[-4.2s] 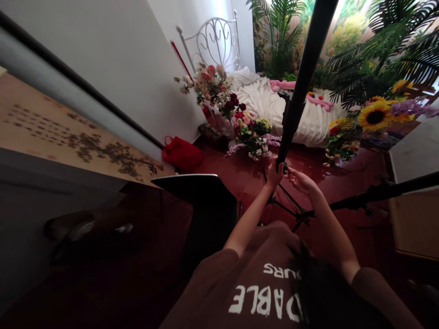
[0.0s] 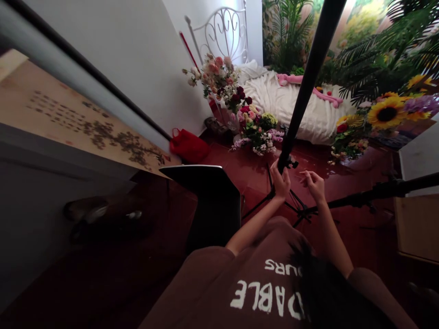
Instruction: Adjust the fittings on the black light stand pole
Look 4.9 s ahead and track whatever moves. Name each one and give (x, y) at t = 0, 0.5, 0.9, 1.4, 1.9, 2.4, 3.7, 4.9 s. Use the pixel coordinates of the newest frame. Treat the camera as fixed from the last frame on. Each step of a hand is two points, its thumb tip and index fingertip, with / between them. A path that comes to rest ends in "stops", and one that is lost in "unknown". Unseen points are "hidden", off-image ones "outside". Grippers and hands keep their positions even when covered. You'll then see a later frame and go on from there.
black light stand pole with cable: (381, 191) (381, 191) (418, 180) (423, 176) (425, 176) (420, 176) (429, 174) (423, 175)
left hand: (285, 169)/(280, 161) (328, 186)/(328, 183) (373, 197)/(371, 193) (369, 198)/(366, 195) (369, 199)/(365, 196) stops
right hand: (306, 172)/(302, 174) (359, 202)/(350, 201) (380, 222)/(369, 219) (374, 211)/(378, 215) (376, 208)/(382, 218) (364, 209)/(369, 211) unknown

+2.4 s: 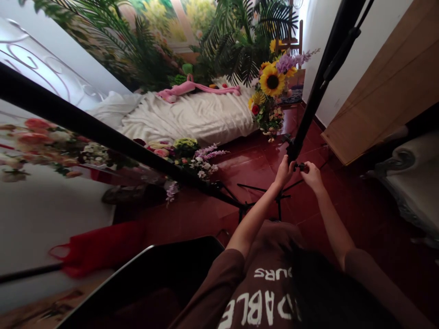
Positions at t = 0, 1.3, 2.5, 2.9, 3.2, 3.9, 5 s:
left hand: (294, 161)/(292, 159) (295, 163)/(292, 158) (294, 163)/(292, 159) (294, 163)/(292, 159) (294, 163)/(292, 159) (294, 163)/(292, 159) (283, 172)/(284, 171)

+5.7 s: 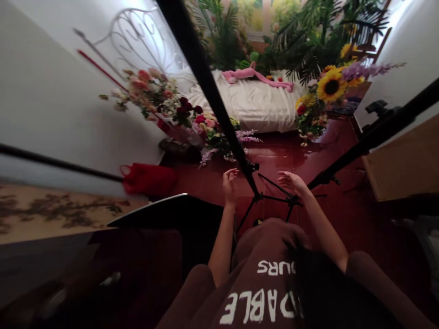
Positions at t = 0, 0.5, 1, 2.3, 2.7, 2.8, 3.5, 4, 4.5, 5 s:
black light stand pole: (230, 134) (225, 124) (223, 117) (231, 114) (226, 103) (224, 104) (235, 115) (231, 118) stops
left hand: (231, 172)/(235, 170) (242, 163)/(243, 157) (243, 162)/(243, 158) (245, 161)/(242, 153) (244, 163)/(242, 155) stops
right hand: (284, 174)/(278, 174) (257, 160)/(251, 172) (255, 159)/(257, 170) (228, 158)/(230, 158) (213, 147)/(225, 155) (207, 138)/(223, 149) (229, 160)/(232, 148) (253, 173)/(254, 162) (256, 164)/(254, 163) (252, 169)/(256, 167)

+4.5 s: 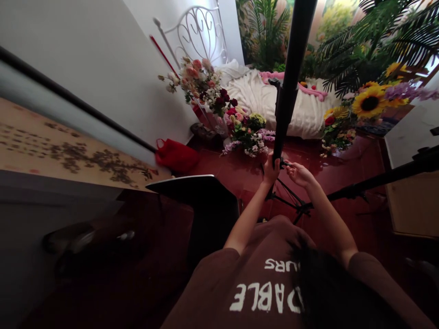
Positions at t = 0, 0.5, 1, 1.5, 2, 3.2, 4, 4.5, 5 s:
black light stand pole with cable: (384, 178) (384, 178) (384, 178) (384, 178) (384, 178) (426, 163) (423, 163) (420, 163) outside
left hand: (278, 158)/(277, 153) (277, 159)/(277, 153) (278, 159)/(277, 153) (279, 157)/(278, 152) (279, 159)/(278, 153) (361, 190)/(362, 184) stops
right hand: (288, 163)/(286, 162) (287, 166)/(287, 166) (290, 162)/(287, 173) (293, 156)/(288, 173) (293, 158)/(288, 172) (370, 195)/(362, 201) (364, 202)/(365, 195) (385, 192)/(382, 190) (412, 145)/(411, 142)

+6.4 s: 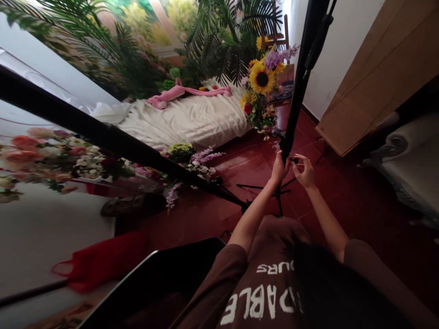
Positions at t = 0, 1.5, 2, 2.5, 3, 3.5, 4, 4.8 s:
black light stand pole: (158, 163) (158, 163) (144, 149) (148, 152) (146, 157) (151, 154) (139, 153) (148, 152)
black light stand pole with cable: (293, 119) (291, 139) stops
left hand: (289, 157)/(285, 152) (236, 197)/(232, 198) (203, 184)/(205, 178) (204, 183)/(204, 180) (204, 182)/(205, 179) (204, 182)/(204, 178) (205, 182)/(203, 177) (198, 185)/(199, 174)
right hand: (293, 164)/(294, 157) (273, 167)/(276, 171) (228, 175)/(236, 178) (214, 172)/(224, 186) (211, 183)/(222, 180) (177, 162)/(174, 143) (141, 161)/(131, 129) (184, 186)/(184, 173)

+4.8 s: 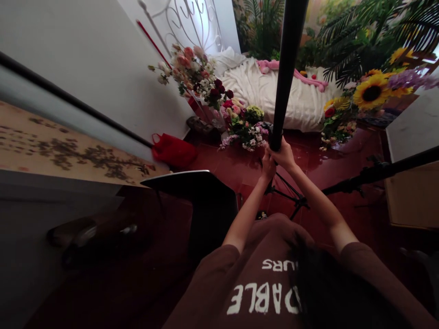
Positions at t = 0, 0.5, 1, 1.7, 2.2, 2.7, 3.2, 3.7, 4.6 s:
black light stand pole with cable: (376, 173) (376, 173) (376, 173) (376, 173) (376, 173) (376, 173) (376, 173) (405, 155) (400, 156)
left hand: (271, 152)/(273, 144) (271, 150)/(275, 150) (271, 151)/(275, 149) (272, 149)/(275, 149) (272, 149)/(275, 148) (275, 182)/(274, 178) (333, 184)/(335, 178) (356, 184)/(356, 180) (356, 185)/(354, 178)
right hand: (265, 145)/(270, 136) (280, 158)/(283, 150) (291, 152)/(294, 152) (282, 159)/(285, 157) (282, 159)/(285, 161) (314, 173)/(312, 171) (355, 197)/(352, 194) (364, 200)/(352, 200) (356, 195)/(356, 194)

